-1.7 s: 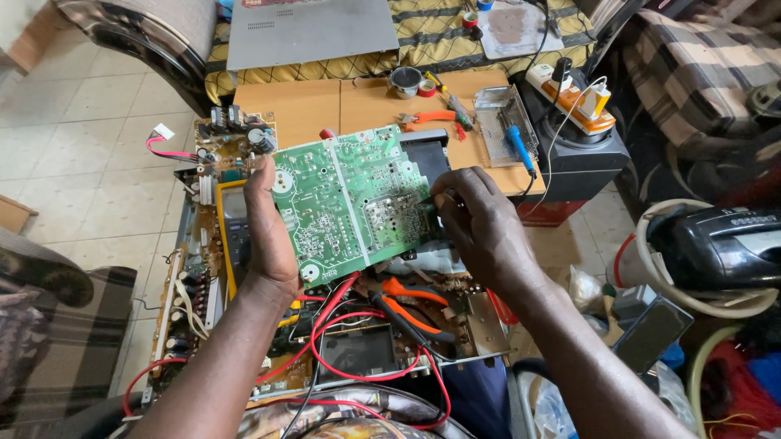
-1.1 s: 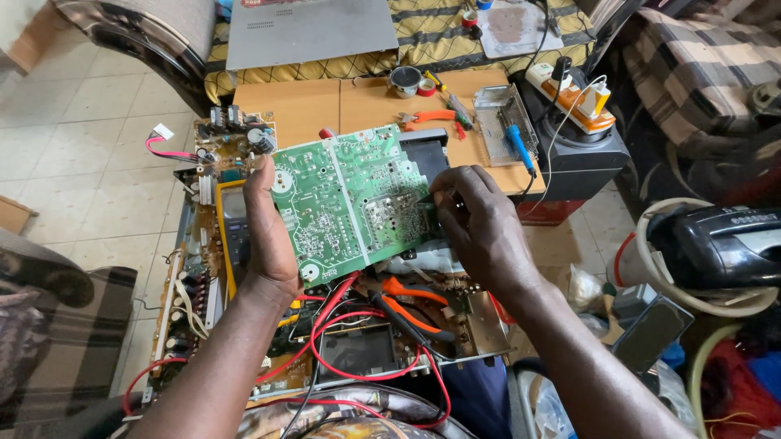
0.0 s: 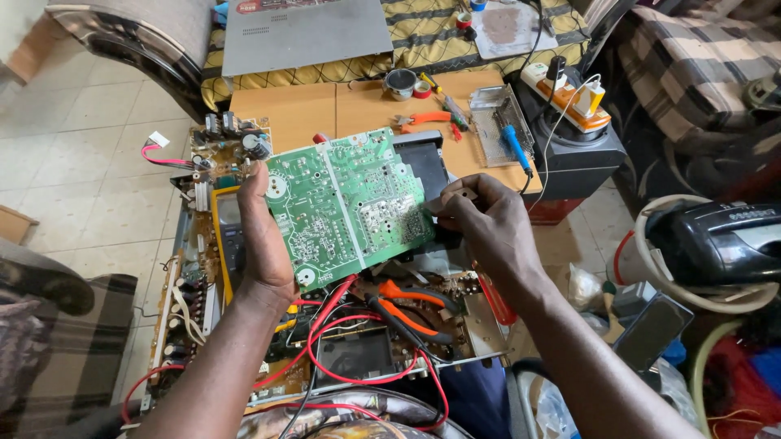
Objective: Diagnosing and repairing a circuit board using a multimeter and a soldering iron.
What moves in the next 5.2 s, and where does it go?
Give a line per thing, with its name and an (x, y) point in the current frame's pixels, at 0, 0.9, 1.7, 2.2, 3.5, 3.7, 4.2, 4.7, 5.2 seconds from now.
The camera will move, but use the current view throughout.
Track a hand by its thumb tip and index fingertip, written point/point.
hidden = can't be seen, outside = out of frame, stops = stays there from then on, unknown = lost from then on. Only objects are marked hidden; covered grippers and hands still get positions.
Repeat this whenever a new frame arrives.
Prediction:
left hand: (252, 178)/(263, 161) (254, 177)/(265, 161) (242, 184)/(261, 171) (245, 180)/(263, 170) (252, 168)/(283, 157) (254, 166)/(295, 159) (245, 173)/(271, 161) (251, 168)/(285, 159) (256, 166)/(299, 158)
right hand: (440, 197)/(438, 198) (440, 211)/(433, 204) (439, 197)/(440, 198) (439, 208)/(441, 206) (433, 199)/(433, 212) (425, 203)/(426, 211) (422, 207)/(422, 207) (422, 205)/(422, 209) (427, 200)/(426, 196)

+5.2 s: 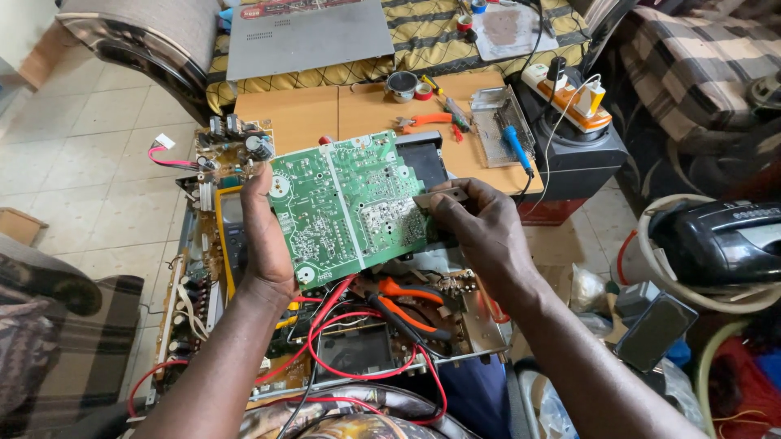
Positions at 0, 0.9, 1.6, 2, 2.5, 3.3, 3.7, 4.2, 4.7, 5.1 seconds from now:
left hand: (255, 168)/(299, 160) (251, 179)/(273, 168) (257, 175)/(261, 160) (258, 177)/(258, 161) (244, 184)/(258, 167) (254, 182)/(262, 165) (248, 187)/(263, 172) (255, 182)/(265, 169) (260, 179)/(262, 164) (260, 178)/(260, 160)
right hand: (423, 200)/(423, 196) (420, 201)/(418, 199) (415, 204)/(412, 201) (432, 197)/(428, 194) (425, 195)/(424, 195) (428, 196)/(427, 194) (437, 192)/(433, 190) (430, 189)/(427, 185) stops

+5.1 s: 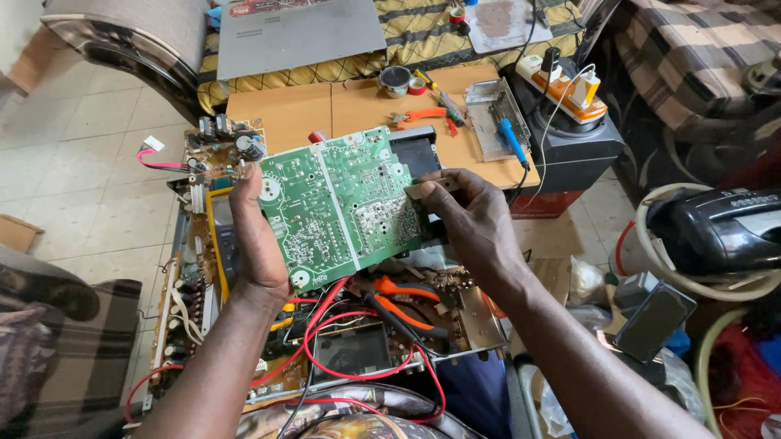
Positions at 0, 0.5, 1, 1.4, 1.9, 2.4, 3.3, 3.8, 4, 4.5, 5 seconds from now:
small flat metal blade: (428, 188) (430, 189) (429, 186) (431, 189) (435, 189) (430, 191) (429, 199) (422, 203) (417, 204) stops
left hand: (251, 177)/(251, 159) (254, 177)/(250, 158) (253, 175)/(251, 159) (253, 176)/(251, 159) (252, 178)/(251, 160) (255, 176)/(253, 157) (252, 177)/(252, 160) (241, 164)/(292, 156) (241, 166)/(292, 159) (239, 170)/(284, 161) (240, 170)/(286, 161)
right hand: (420, 184)/(418, 180) (416, 185)/(413, 183) (420, 184)/(417, 185) (416, 187)/(413, 184) (425, 184)/(421, 187) (420, 187)/(418, 188) (412, 200)/(411, 197) (412, 203)/(413, 203) (405, 201)/(407, 200) (410, 206)/(413, 207) (409, 207)/(412, 207)

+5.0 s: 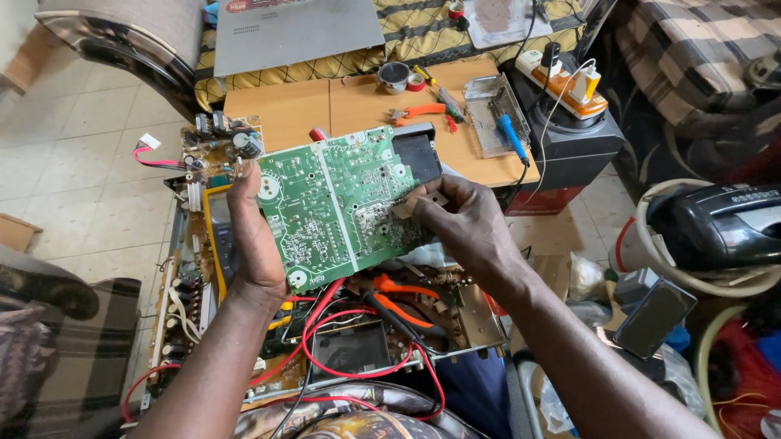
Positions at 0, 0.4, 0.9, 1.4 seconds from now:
small flat metal blade: (419, 205) (440, 180) (407, 207) (404, 207)
left hand: (236, 167)/(282, 158) (247, 179)/(249, 161) (248, 173)/(249, 156) (250, 175)/(250, 154)
right hand: (408, 203)/(411, 204) (432, 176)/(431, 172) (398, 211)/(394, 198) (398, 208)/(393, 195)

